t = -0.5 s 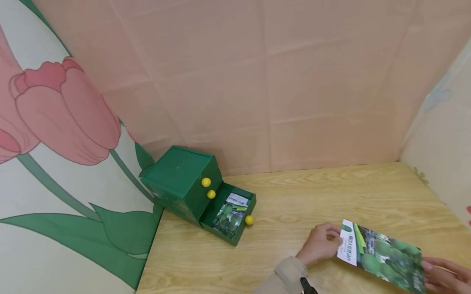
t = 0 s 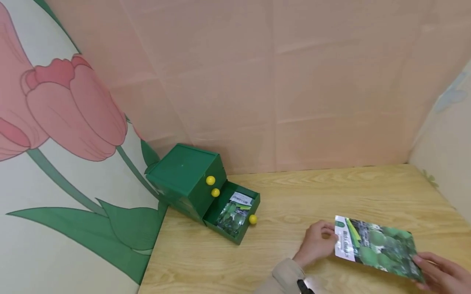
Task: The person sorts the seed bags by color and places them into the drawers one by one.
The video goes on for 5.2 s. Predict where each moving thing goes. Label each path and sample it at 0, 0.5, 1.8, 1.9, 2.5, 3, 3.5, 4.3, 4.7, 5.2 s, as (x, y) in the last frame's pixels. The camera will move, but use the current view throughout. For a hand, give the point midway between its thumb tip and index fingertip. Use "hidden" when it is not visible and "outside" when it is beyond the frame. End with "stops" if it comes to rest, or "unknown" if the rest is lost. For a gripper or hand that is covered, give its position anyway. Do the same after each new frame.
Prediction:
green seed bag: (377, 248) (365, 244) (325, 227) (322, 226) (308, 223) (296, 220) (284, 217) (264, 209) (256, 208) (248, 205)
left hand: (347, 234) (337, 238) (308, 236) (305, 235) (293, 236) (284, 236) (275, 234) (257, 230) (250, 229) (243, 227)

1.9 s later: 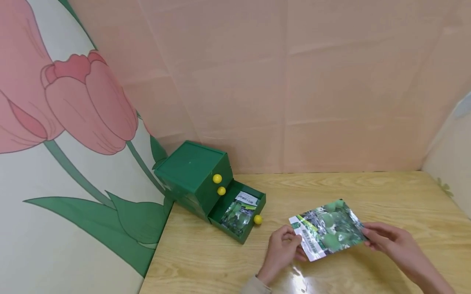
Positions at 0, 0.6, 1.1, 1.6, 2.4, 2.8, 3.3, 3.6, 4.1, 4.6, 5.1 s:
green seed bag: (327, 229) (313, 226) (302, 222) (289, 219) (269, 210) (262, 208) (254, 205) (248, 203) (242, 203) (237, 203) (236, 203)
left hand: (310, 238) (298, 238) (289, 237) (280, 235) (262, 230) (254, 228) (248, 226) (243, 225) (239, 224) (235, 225) (235, 224)
right hand: (371, 231) (356, 222) (343, 214) (332, 208) (308, 198) (299, 196) (290, 191) (285, 190) (276, 188) (269, 186) (267, 186)

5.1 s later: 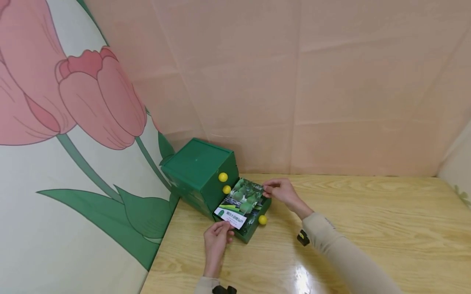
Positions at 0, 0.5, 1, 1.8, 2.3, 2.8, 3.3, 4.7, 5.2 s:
left hand: (238, 223) (237, 221) (237, 221) (230, 218) (226, 217) (227, 216) (226, 217) (209, 194) (210, 188)
right hand: (272, 187) (270, 186) (269, 185) (264, 187) (261, 187) (262, 186) (262, 186) (272, 204) (272, 213)

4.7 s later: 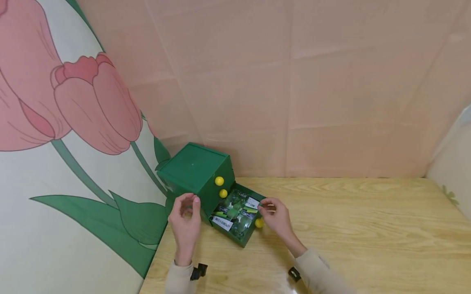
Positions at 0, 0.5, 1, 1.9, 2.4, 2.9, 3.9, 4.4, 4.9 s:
right hand: (268, 206) (268, 216) (266, 222) (263, 219) (263, 219) (262, 220) (260, 219) stops

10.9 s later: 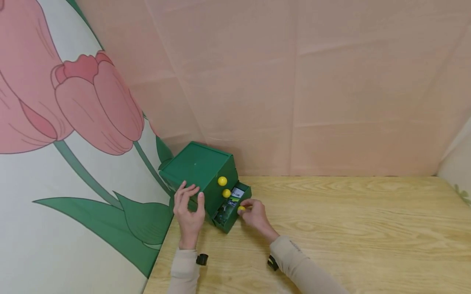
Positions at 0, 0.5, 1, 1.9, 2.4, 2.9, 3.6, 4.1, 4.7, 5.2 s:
right hand: (248, 210) (247, 209) (246, 208) (244, 208) (243, 207) (243, 206) (240, 205) stops

